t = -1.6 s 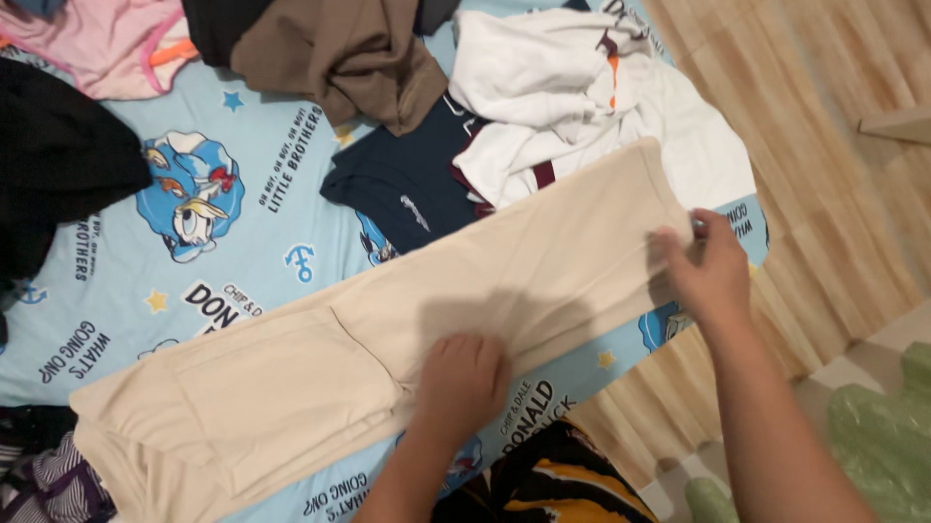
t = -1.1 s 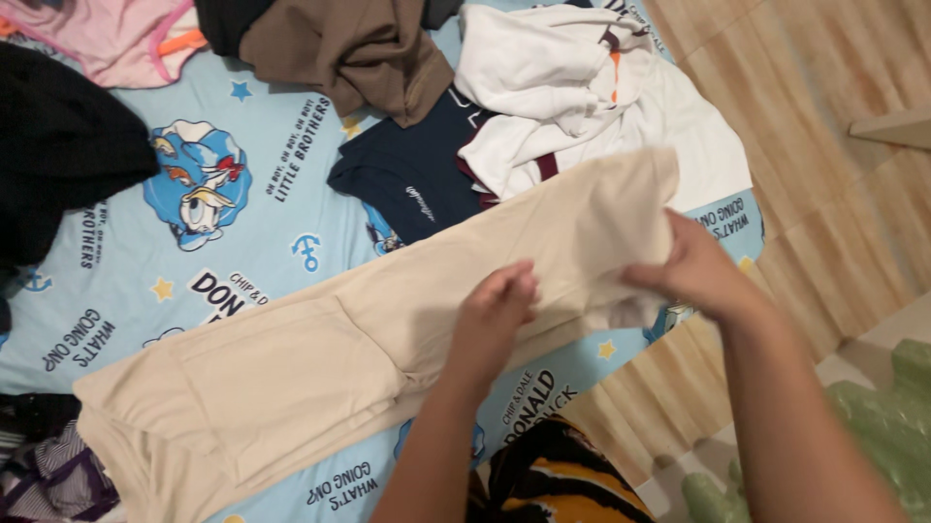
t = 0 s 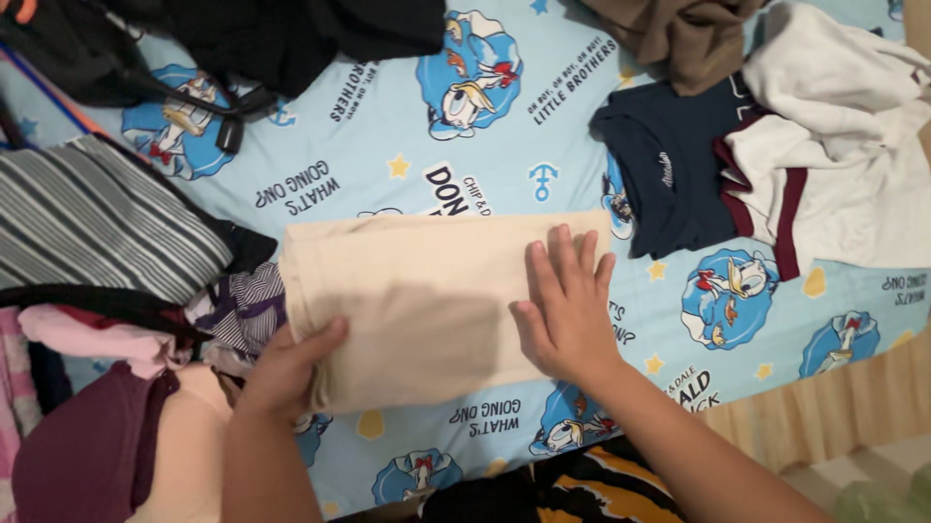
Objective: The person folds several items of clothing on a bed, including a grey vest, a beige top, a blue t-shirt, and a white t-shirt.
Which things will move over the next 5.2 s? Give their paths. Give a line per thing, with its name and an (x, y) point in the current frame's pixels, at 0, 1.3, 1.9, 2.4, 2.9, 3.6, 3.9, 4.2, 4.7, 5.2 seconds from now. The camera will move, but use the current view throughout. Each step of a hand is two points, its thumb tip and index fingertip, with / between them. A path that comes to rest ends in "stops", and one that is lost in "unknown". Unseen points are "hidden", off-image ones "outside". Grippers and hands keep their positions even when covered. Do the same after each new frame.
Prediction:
beige top: (444, 308) (444, 301) (362, 314) (560, 277) hidden outside outside outside outside outside
left hand: (344, 326)/(354, 311) (366, 266)/(345, 231) (418, 285)/(408, 268) (468, 308)/(489, 249) unknown
right hand: (519, 306)/(537, 248) (557, 266)/(607, 222) (351, 460)/(319, 382) (729, 375)/(708, 381) unknown

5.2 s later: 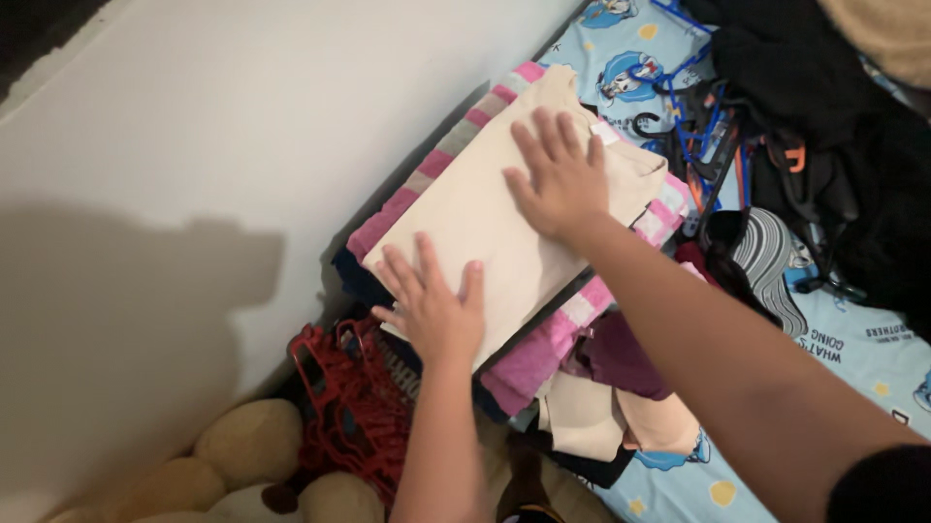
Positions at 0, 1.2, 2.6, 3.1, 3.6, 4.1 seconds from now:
navy Chicago Illinois t-shirt: (912, 462) (912, 462) (910, 463) (872, 451) (867, 450) (801, 433)
left hand: (478, 265)/(418, 233) outside outside/(905, 468) (882, 466)/(859, 445) (869, 463)/(839, 442) (765, 422)/(740, 405)
right hand: (512, 174)/(523, 126) outside outside outside outside outside

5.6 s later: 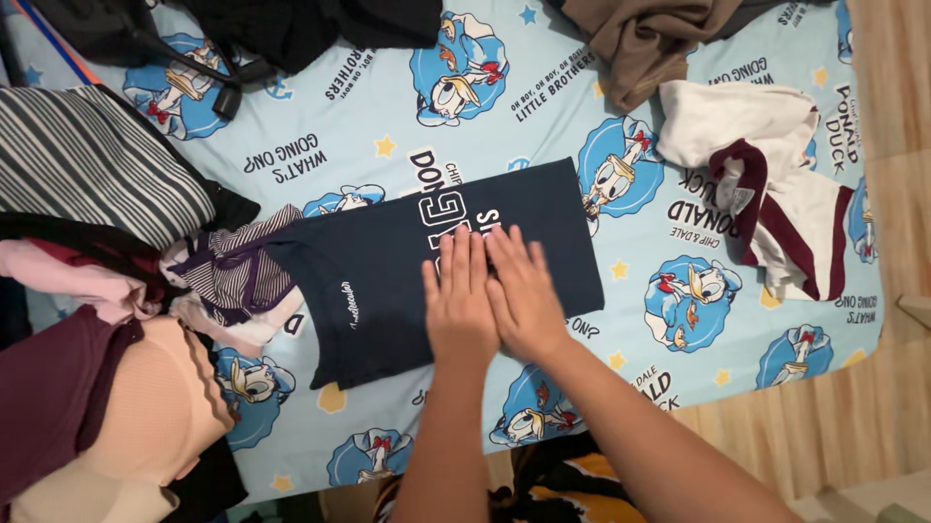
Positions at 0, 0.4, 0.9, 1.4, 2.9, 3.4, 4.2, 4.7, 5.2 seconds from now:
navy Chicago Illinois t-shirt: (444, 269) (444, 269) (444, 269) (443, 276) (530, 250) (523, 252) (523, 252) (511, 249) (477, 272)
left hand: (492, 277)/(471, 233) (408, 280)/(369, 243) (521, 264)/(499, 216) (373, 306)/(320, 289) (476, 280)/(490, 262) (499, 215)/(466, 169) (475, 289)/(455, 244) (429, 280)/(409, 246) (473, 249)/(491, 241)
right hand: (492, 288)/(496, 235) (544, 310)/(543, 242) (575, 303)/(569, 251) (597, 301)/(599, 248) (658, 273)/(641, 261) (600, 227)/(627, 177) (561, 282)/(584, 229) (612, 264)/(664, 221) (536, 326)/(557, 235)

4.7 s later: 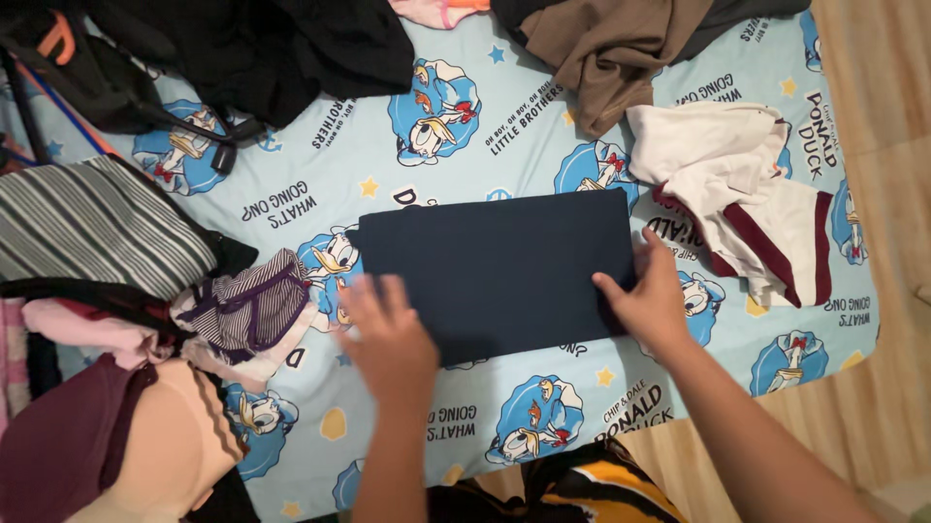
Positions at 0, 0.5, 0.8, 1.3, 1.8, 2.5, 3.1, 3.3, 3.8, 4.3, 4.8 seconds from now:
navy Chicago Illinois t-shirt: (498, 276) (459, 308) (453, 315) (351, 388) hidden outside hidden hidden hidden hidden hidden
white t-shirt with maroon trim: (730, 192) (730, 192) (730, 192) (730, 192) (730, 192) (730, 192) (730, 192) (730, 192) (730, 192) (710, 262) (678, 324)
left hand: (419, 313)/(397, 281) (458, 280)/(477, 269) (416, 251)/(467, 205) (298, 326)/(365, 246) unknown
right hand: (600, 282)/(646, 236) (523, 356)/(537, 263) outside/(439, 498) (546, 134)/(477, 119) outside outside outside outside (534, 242)/(610, 151) (723, 322)/(737, 287) (708, 334)/(707, 326)

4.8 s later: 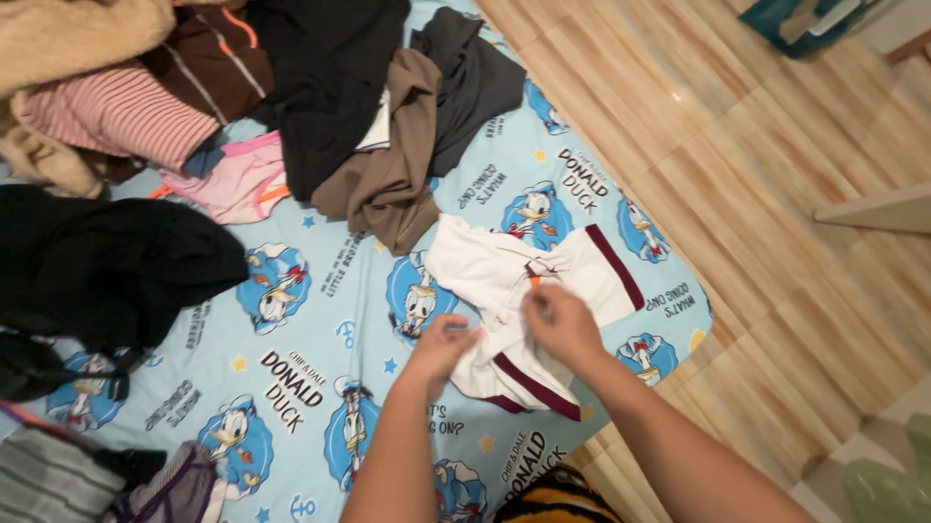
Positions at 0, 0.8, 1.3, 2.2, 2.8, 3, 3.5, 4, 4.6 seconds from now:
white t-shirt with maroon trim: (524, 305) (483, 326) (421, 354) (182, 392) (144, 293) (343, 315) (415, 385) stops
left hand: (478, 333)/(472, 328) (389, 370)/(392, 389) (313, 369)/(319, 344) outside outside outside/(102, 504) outside (277, 502)/outside (229, 496)/(236, 486)
right hand: (528, 310)/(530, 302) (438, 373)/(405, 350) (382, 351)/(362, 332) (452, 228)/(428, 206) (603, 80)/(592, 57) (593, 229)/(588, 232) (627, 349)/(607, 351) (561, 321)/(590, 291) (577, 274)/(576, 263)

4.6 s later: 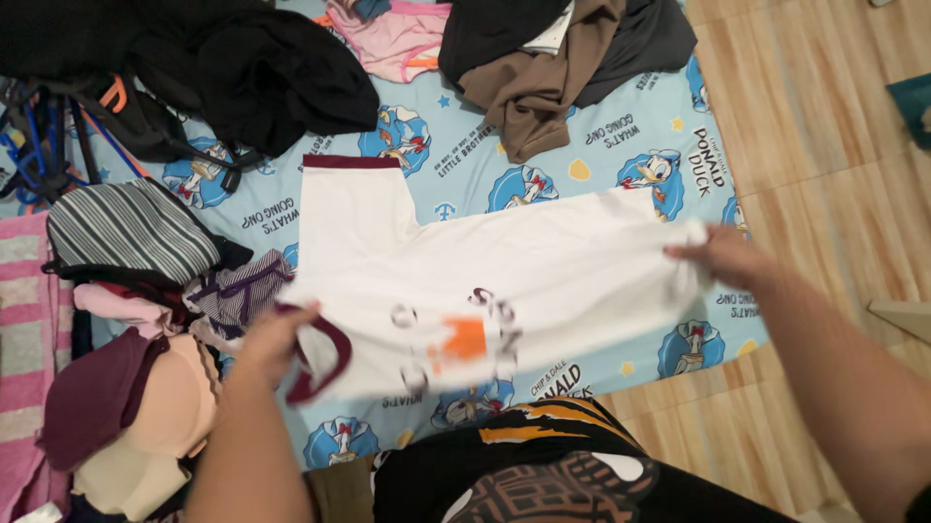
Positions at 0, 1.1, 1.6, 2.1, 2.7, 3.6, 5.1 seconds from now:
white t-shirt with maroon trim: (487, 291) (490, 284) (496, 306) (501, 321) (504, 331) (498, 320) (488, 319)
left hand: (313, 303)/(315, 302) (314, 348)/(301, 350) (318, 378)/(308, 385) (307, 410)/(302, 415) (302, 423)/(297, 419) (320, 319)/(269, 307) (329, 386)/(325, 360)
right hand: (671, 248)/(670, 243) (682, 285)/(686, 285) (685, 298)/(695, 300) (704, 319)/(714, 310) (700, 310)/(713, 300) (417, 298)/(424, 301) (408, 373)/(405, 352)

